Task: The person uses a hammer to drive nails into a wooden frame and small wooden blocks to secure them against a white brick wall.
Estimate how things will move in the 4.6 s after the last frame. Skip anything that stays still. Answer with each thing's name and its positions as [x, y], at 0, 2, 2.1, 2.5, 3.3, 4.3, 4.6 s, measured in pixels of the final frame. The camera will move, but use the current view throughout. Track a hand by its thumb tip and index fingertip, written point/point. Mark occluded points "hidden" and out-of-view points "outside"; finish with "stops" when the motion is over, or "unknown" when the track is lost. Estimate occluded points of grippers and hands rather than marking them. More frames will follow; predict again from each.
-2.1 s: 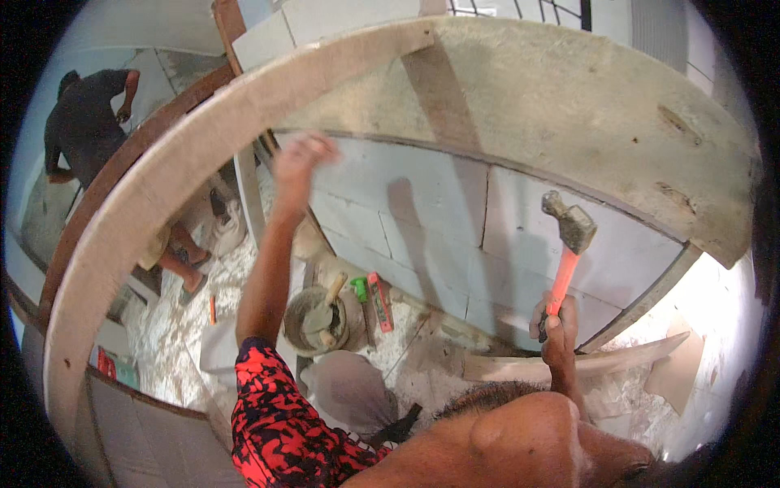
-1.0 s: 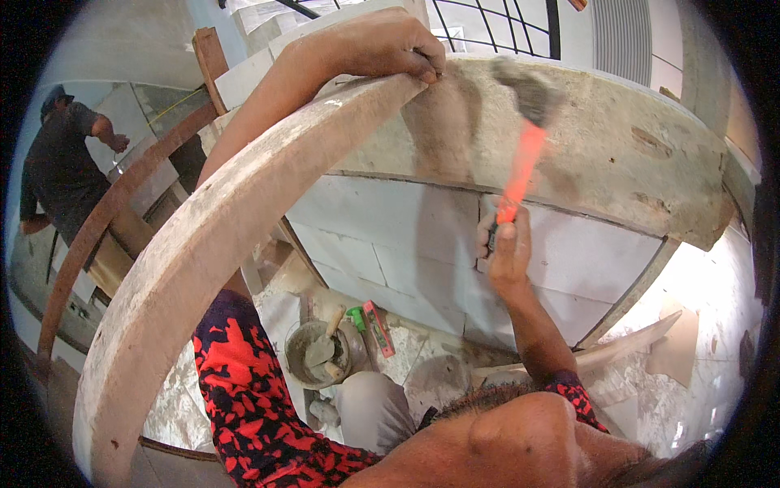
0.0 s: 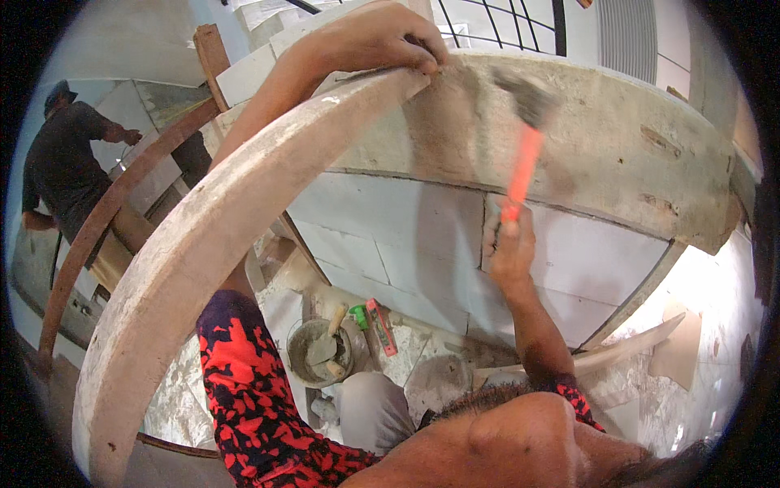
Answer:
orange-handled hammer: [523, 165] [518, 145] [517, 145] [539, 172] [586, 222] [592, 218] [544, 173]
left hand: [424, 56]/[426, 51] [396, 90]/[393, 61] [397, 89]/[394, 60] [397, 89]/[396, 62] [397, 86]/[398, 62] [393, 85]/[391, 61] [410, 84]/[409, 61]
right hand: [509, 216]/[494, 205] [505, 207]/[485, 193] [505, 207]/[486, 194] [518, 217]/[499, 206] [532, 239]/[511, 217] [523, 238]/[507, 227] [522, 223]/[514, 222]

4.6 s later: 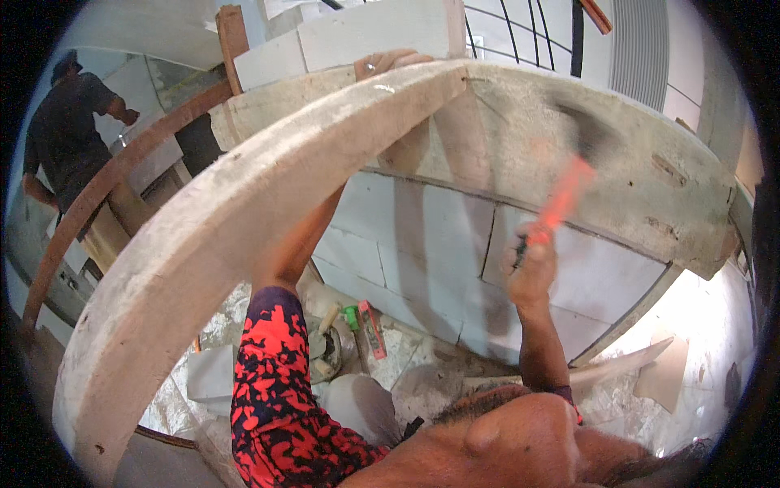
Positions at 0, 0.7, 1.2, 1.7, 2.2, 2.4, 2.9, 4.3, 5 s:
orange-handled hammer: [564, 193] [541, 187] [593, 173] [555, 175] [537, 175] [633, 268] [531, 172] [510, 165] [571, 201]
left hand: [448, 91]/[450, 68] [436, 90]/[437, 66] [433, 92]/[436, 70] stops
right hand: [540, 238]/[530, 237] [520, 233]/[515, 232] [571, 225]/[528, 228] [540, 230]/[522, 217] [531, 234]/[511, 231] [570, 251]/[537, 234] [545, 214]/[504, 226] [516, 220]/[497, 219] [541, 243]/[515, 231]

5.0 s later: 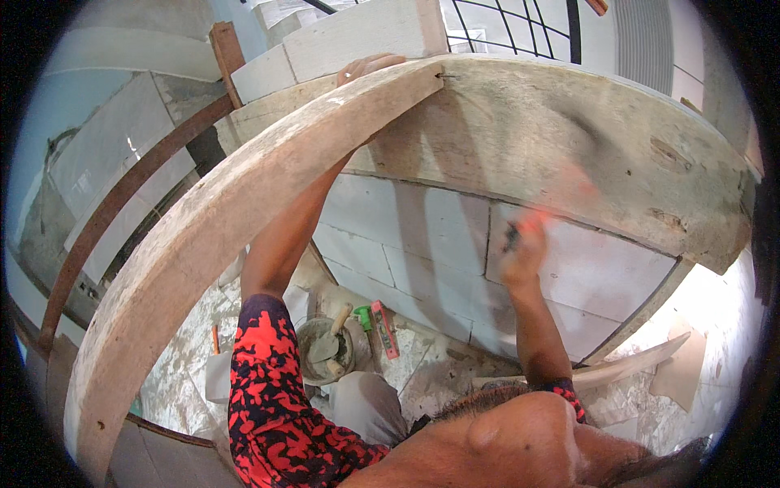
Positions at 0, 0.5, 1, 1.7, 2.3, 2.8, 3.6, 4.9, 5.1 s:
orange-handled hammer: [561, 193] [496, 156] [555, 194] [510, 168] [637, 311] [503, 152] [567, 204] [486, 159] [636, 310]
right hand: [529, 240]/[504, 229] [519, 229]/[501, 224] [515, 249]/[505, 242] [514, 231]/[502, 225] [546, 267]/[522, 243] [514, 213]/[503, 223] [528, 237]/[506, 243] [493, 210]/[489, 230] [525, 243]/[502, 245]

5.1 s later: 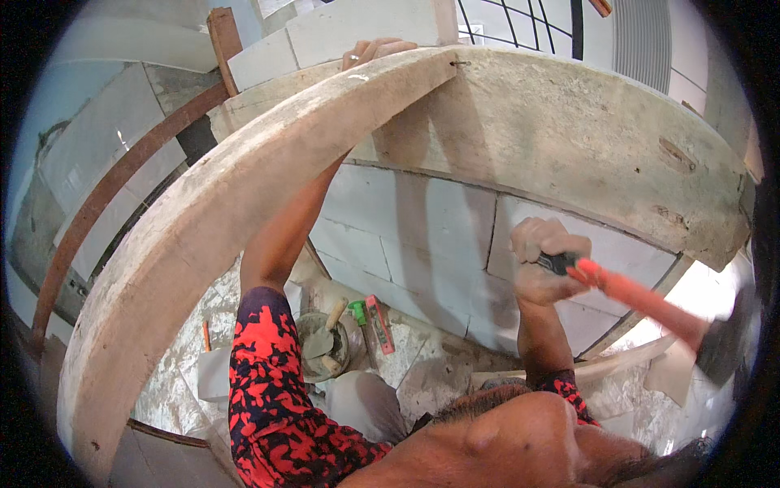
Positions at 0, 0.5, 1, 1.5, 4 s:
orange-handled hammer: [643, 301] [508, 146] [625, 280] [503, 148] [468, 319]
right hand: [538, 233]/[512, 236] [505, 201]/[493, 214] [550, 250]/[511, 248] [500, 213]/[499, 234] [488, 341]/[486, 351]

